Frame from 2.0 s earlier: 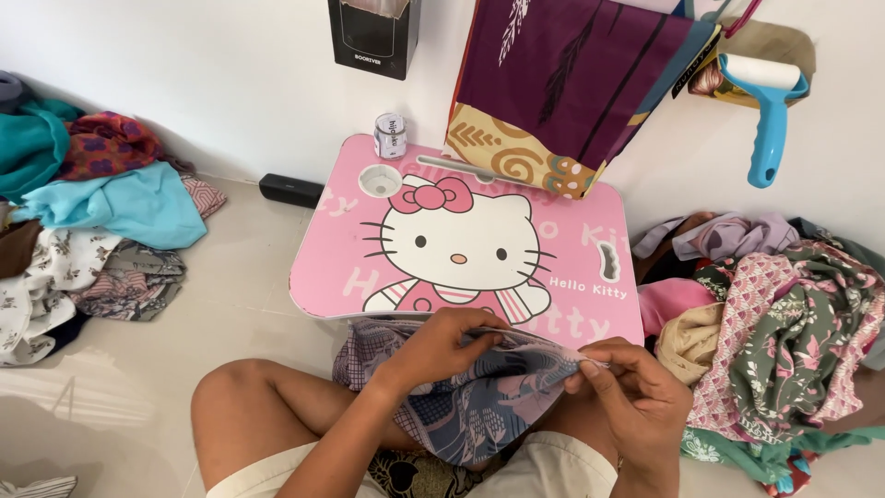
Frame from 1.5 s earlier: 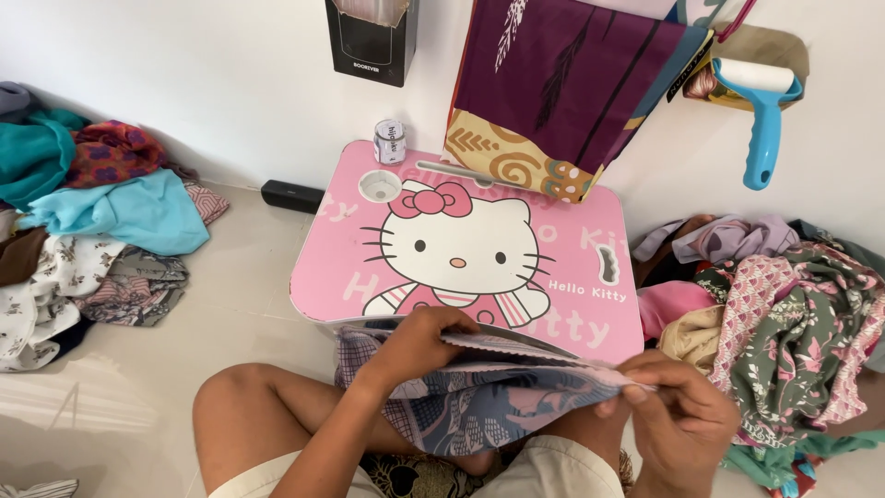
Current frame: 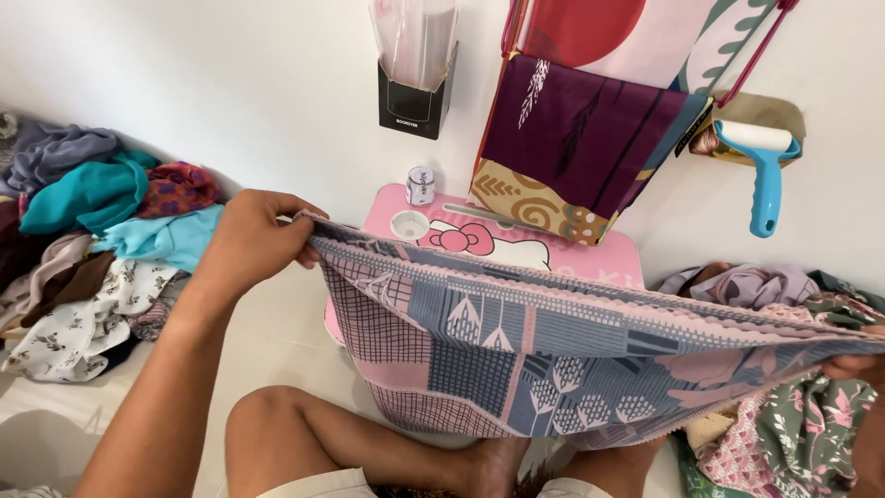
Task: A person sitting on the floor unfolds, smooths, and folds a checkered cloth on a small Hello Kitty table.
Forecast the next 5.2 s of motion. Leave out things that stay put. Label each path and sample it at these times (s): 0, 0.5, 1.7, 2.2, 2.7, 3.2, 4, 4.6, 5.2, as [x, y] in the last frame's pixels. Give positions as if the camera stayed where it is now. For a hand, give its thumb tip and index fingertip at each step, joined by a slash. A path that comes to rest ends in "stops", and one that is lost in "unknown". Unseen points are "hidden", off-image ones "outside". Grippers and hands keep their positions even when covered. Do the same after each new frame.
pink and blue checkered patchwork cloth: [532, 353] [522, 351] [512, 352] [512, 358] [482, 337] [484, 303] [516, 319] [508, 326] [524, 324]
left hand: [299, 222]/[325, 229] [301, 235]/[322, 241] [260, 234]/[274, 234] [246, 246]/[256, 241] [211, 182]/[233, 187] [199, 154]/[238, 162] [216, 130]/[206, 126] [149, 106]/[96, 25] [263, 156]/[244, 146]
right hand: outside/[866, 336] [871, 343]/[840, 324] [847, 343]/[850, 332] [884, 348]/[854, 361] [828, 289]/[829, 292] [867, 257]/[867, 258] outside unknown

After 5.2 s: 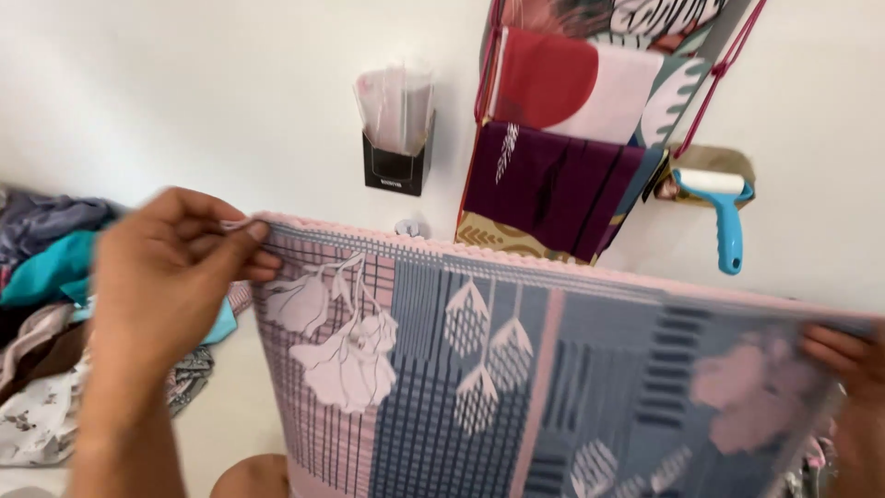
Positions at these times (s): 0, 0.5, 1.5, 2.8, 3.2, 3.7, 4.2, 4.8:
pink and blue checkered patchwork cloth: [526, 387] [462, 378] [471, 368] [469, 402] [462, 385] [458, 377] [464, 382] [464, 386]
left hand: [265, 236]/[247, 228] [358, 274]/[356, 265] [340, 274]/[356, 258] [413, 372]/[398, 332] [421, 339]/[401, 302] [351, 329]/[334, 305] [347, 338]/[331, 329] [346, 336]/[333, 329]
right hand: [838, 312]/[835, 307] [609, 310]/[613, 311] [639, 322]/[641, 320] [549, 394]/[561, 364] [534, 348]/[546, 324] [534, 387]/[545, 344] [518, 395]/[523, 357] [511, 374]/[526, 353]

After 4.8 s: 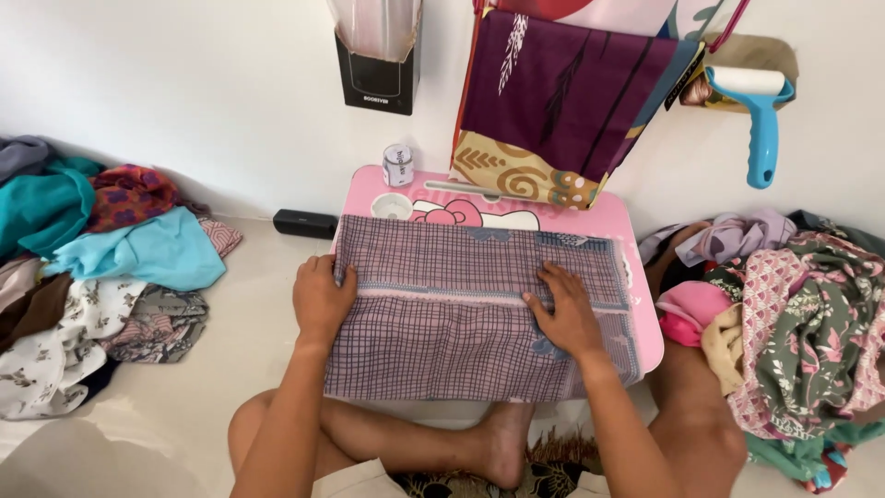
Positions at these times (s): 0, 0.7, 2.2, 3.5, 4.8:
pink and blue checkered patchwork cloth: [477, 310] [476, 309] [478, 305] [480, 297] [476, 292]
left hand: [352, 269]/[337, 262] [349, 271]/[337, 263] [350, 271]/[336, 262] [345, 264]/[337, 261] [336, 231]/[337, 234]
right hand: [523, 295]/[537, 274] [523, 292]/[537, 273] [522, 289]/[537, 271] [528, 291]/[539, 270] [560, 300]/[553, 266]

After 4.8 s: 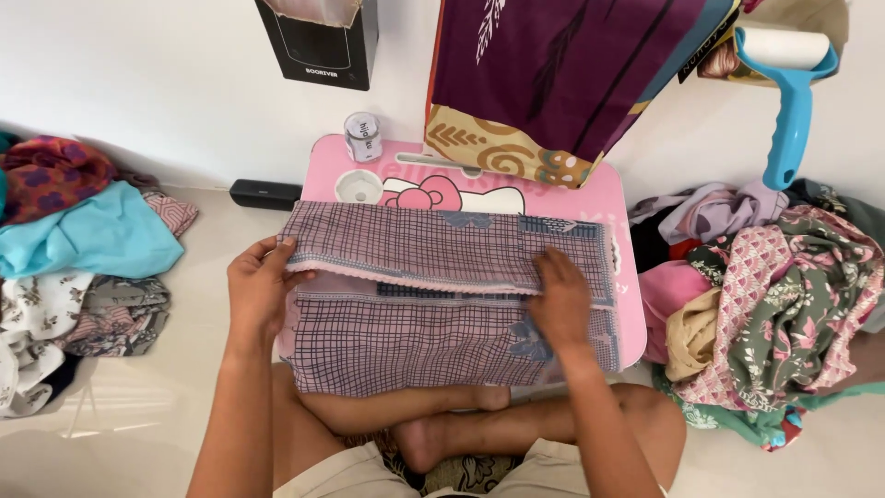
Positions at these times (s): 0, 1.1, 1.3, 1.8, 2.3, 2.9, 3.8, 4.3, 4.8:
left hand: [290, 239]/[293, 239] [333, 262]/[325, 238] [382, 254]/[351, 219] [357, 238]/[327, 207] [315, 392]/[295, 348] [281, 335]/[281, 317] [298, 354]/[285, 328] [289, 375]/[276, 348] [280, 377]/[282, 350]
right hand: [541, 295]/[535, 259] [598, 307]/[585, 271] [532, 268]/[543, 239] [589, 251]/[595, 234] [614, 367]/[648, 354] [642, 322]/[648, 318] [597, 295]/[604, 293] [655, 340]/[660, 347] [632, 379]/[643, 380]

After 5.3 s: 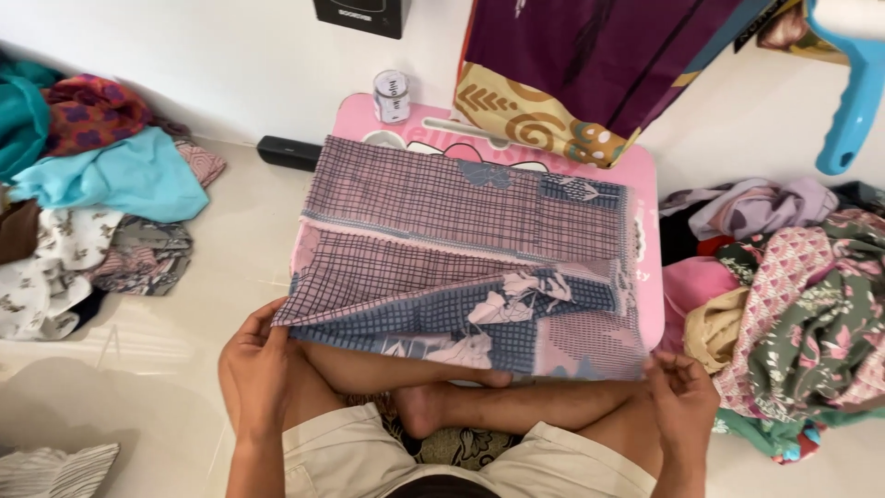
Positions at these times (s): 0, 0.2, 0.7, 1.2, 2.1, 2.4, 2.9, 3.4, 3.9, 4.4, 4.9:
left hand: [282, 327]/[287, 300] [284, 333]/[290, 301] [276, 331]/[283, 303] [282, 341]/[286, 316] [271, 353]/[276, 315] [277, 352]/[281, 315] [277, 341]/[278, 314] [273, 355]/[270, 324] [299, 364]/[281, 309] [284, 323]/[260, 361] [287, 325]/[270, 323]
right hand: [650, 359]/[661, 355] [641, 326]/[642, 322] [642, 305]/[646, 308] [655, 374]/[661, 355] [739, 312]/[754, 307] [708, 315]/[719, 309] [704, 182]/[718, 180] [709, 333]/[718, 331] [626, 352]/[655, 351] [616, 369]/[610, 361] [617, 367]/[621, 387]

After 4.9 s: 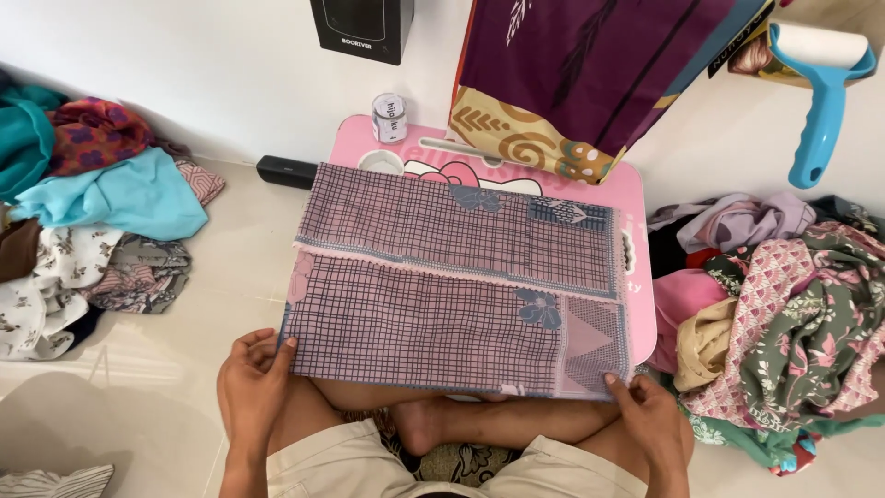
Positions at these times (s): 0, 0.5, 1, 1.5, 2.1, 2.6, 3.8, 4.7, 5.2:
pink and blue checkered patchwork cloth: [460, 284] [453, 281] [461, 293] [461, 297] [473, 271] [466, 271] [467, 255] [474, 250] [475, 247]
left hand: [289, 338]/[272, 337] [323, 253]/[294, 240] [321, 276]/[302, 271] [309, 263]/[300, 270] [334, 157]/[336, 153] [325, 325]/[279, 295] [351, 303]/[322, 256] [274, 250]/[279, 232] [257, 224]/[260, 220]
right hand: [613, 376]/[617, 396] [583, 309]/[591, 288] [591, 327]/[598, 311] [605, 329]/[597, 320] [634, 213]/[646, 201] [618, 365]/[641, 350] [619, 316]/[630, 293] [664, 308]/[677, 296] [651, 324]/[675, 292]

